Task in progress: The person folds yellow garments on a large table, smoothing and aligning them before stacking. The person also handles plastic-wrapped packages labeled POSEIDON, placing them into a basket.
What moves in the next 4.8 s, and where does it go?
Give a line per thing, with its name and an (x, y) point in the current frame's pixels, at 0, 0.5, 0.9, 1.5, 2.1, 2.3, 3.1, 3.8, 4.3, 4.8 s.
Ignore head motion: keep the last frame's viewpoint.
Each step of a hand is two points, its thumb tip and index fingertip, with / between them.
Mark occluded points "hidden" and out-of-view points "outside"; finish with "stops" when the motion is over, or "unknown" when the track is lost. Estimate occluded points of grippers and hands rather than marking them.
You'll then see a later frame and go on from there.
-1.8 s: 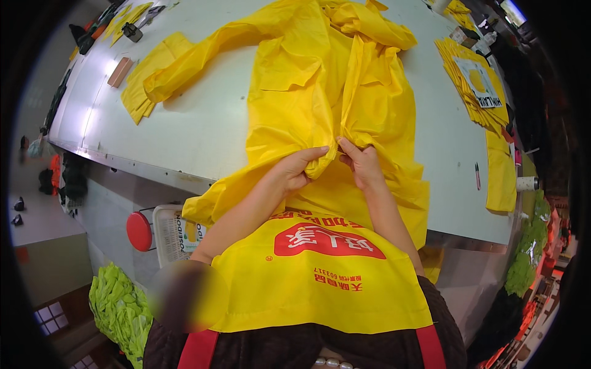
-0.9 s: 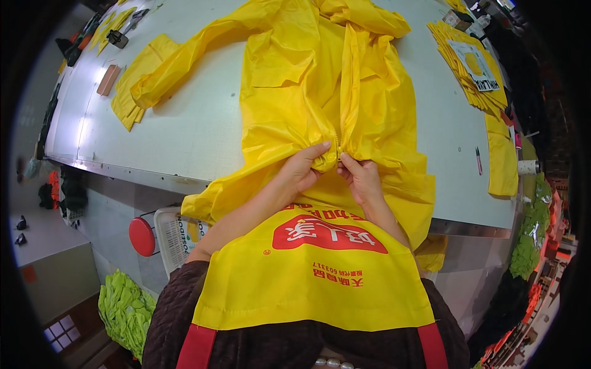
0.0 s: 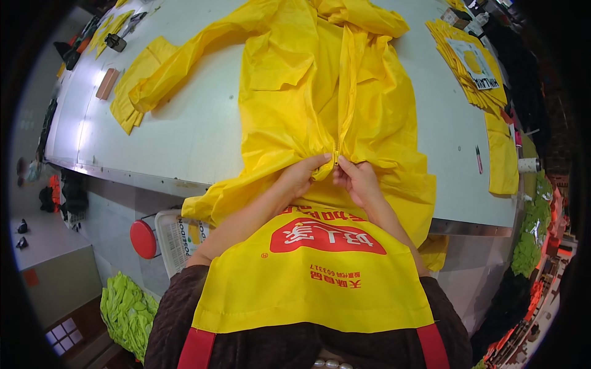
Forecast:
yellow hooded raincoat: (328, 109) (335, 110) (330, 115) (274, 119) (308, 125) (306, 131) (320, 115) (294, 127) (267, 135) (293, 126)
left hand: (326, 155)/(330, 155) (315, 157)/(317, 155) (292, 179)/(296, 179) (170, 136)/(165, 130) (179, 140)/(176, 135) (180, 144)/(179, 143) (168, 152)/(165, 148) (195, 154)/(191, 151) (196, 155)/(195, 142) (192, 147)/(189, 142)
right hand: (339, 163)/(338, 163) (331, 154)/(330, 152) (384, 91)/(389, 79) (328, 164)/(329, 135) (408, 256)/(407, 248) (387, 255)/(385, 257) (440, 82)/(436, 81) (336, 132)/(338, 114) (301, 137)/(303, 133) (276, 126)/(278, 124)

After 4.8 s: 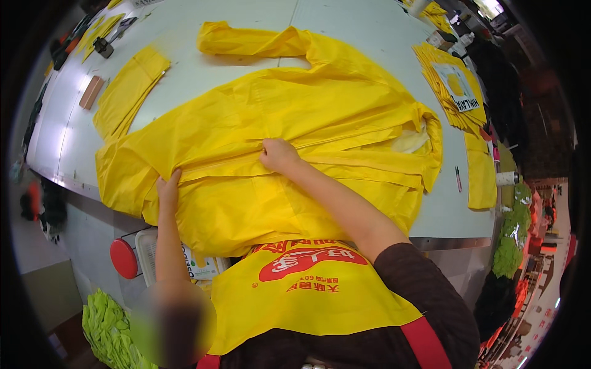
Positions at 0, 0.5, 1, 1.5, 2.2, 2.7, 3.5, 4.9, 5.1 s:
yellow hooded raincoat: (282, 152) (284, 151) (289, 141) (289, 139) (285, 144) (271, 151) (251, 157) (263, 155) (257, 157)
left hand: (179, 170)/(176, 164) (164, 172)/(158, 171) (327, 130)/(326, 117) (333, 134)/(332, 132) (333, 136)/(327, 132) (268, 160)/(265, 159) (214, 159)/(212, 156) (147, 162)/(145, 159) (133, 151)/(132, 146)
right hand: (265, 153)/(267, 150) (430, 144)/(431, 145) (393, 126)/(390, 119) (388, 129)/(388, 129) (389, 126)/(394, 127) (319, 143)/(318, 134) (284, 144)/(285, 140) unknown

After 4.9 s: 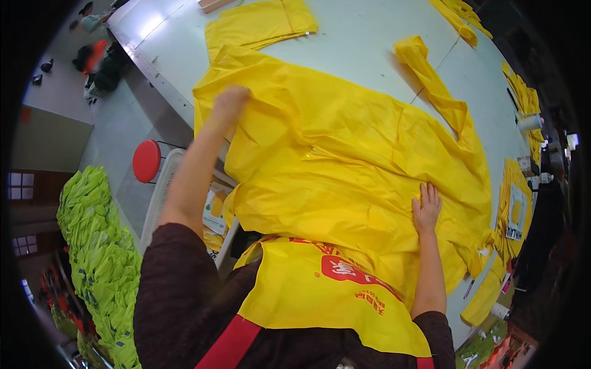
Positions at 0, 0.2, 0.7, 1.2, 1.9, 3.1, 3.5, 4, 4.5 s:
yellow hooded raincoat: (356, 171) (353, 171) (358, 166) (351, 164) (384, 174) (323, 186) (219, 203) (304, 182) (403, 132)
left hand: (247, 100)/(247, 95) (241, 80)/(243, 75) (298, 159)/(294, 154) (297, 142)/(296, 138) (295, 140)/(290, 140) (179, 191)/(175, 167) (70, 196)/(69, 193) unknown

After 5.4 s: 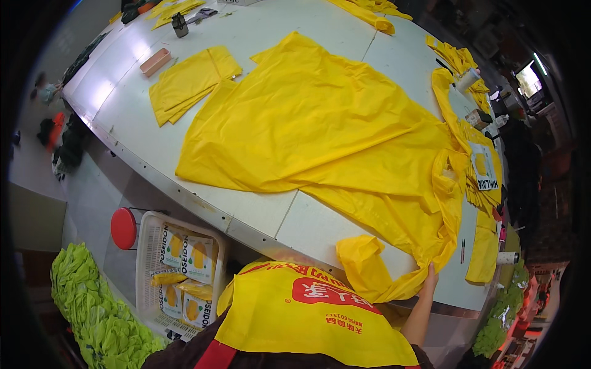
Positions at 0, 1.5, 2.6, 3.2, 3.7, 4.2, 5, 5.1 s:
yellow hooded raincoat: (332, 134) (337, 171) (345, 104) (345, 133) (365, 161) (365, 173) (323, 170) (323, 169)
left hand: (218, 311)/(220, 314) (163, 155)/(161, 147) outside outside (331, 135)/(333, 114) (250, 130)/(241, 111) (166, 176)/(151, 175) (165, 175)/(152, 175)
right hand: (433, 263)/(432, 261) (448, 277)/(451, 279) (479, 161)/(479, 157) (457, 142)/(462, 141) (398, 193)/(412, 181) (447, 227)/(460, 222) (431, 291)/(443, 290) (413, 307)/(422, 307)

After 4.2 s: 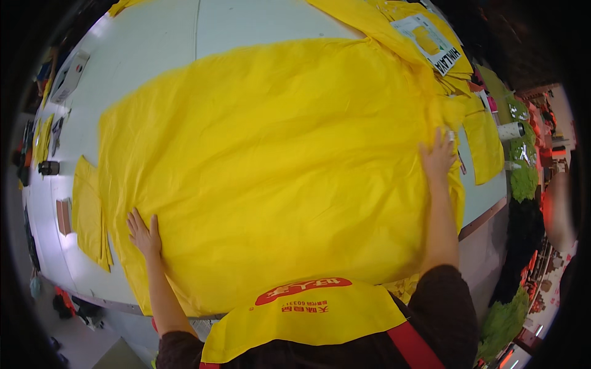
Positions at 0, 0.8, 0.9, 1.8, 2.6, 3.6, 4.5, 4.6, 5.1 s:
yellow hooded raincoat: (282, 171) (236, 207) (238, 201) (297, 197) (291, 234) (300, 212) (319, 187) (312, 194) (261, 216)
left hand: (155, 216)/(136, 207) (148, 296)/(140, 302) (147, 295)/(141, 299) (133, 272)/(126, 273) (324, 285)/(330, 256) (224, 301)/(223, 294) (202, 291)/(204, 284) (203, 285)/(206, 280) (203, 288)/(208, 291)
right hand: (427, 146)/(441, 131) (443, 225)/(456, 216) (432, 246)/(442, 238) (404, 257)/(390, 254) (394, 286)/(406, 279) (410, 247)/(411, 234) (473, 160)/(468, 157) (474, 160)/(475, 159) (412, 189)/(422, 169)

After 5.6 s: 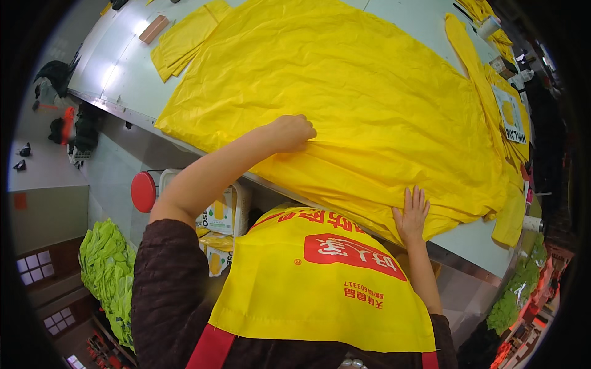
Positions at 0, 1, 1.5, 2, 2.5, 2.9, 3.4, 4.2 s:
yellow hooded raincoat: (346, 111) (337, 109) (330, 111) (339, 113) (344, 117) (340, 131) (340, 106) (374, 111)
left hand: (305, 145)/(311, 137) (275, 116)/(267, 110) (278, 139)/(270, 135) (238, 141)/(243, 132) (209, 161)/(215, 147) (179, 166)/(184, 160) (197, 80)/(200, 75) (325, 143)/(326, 124)

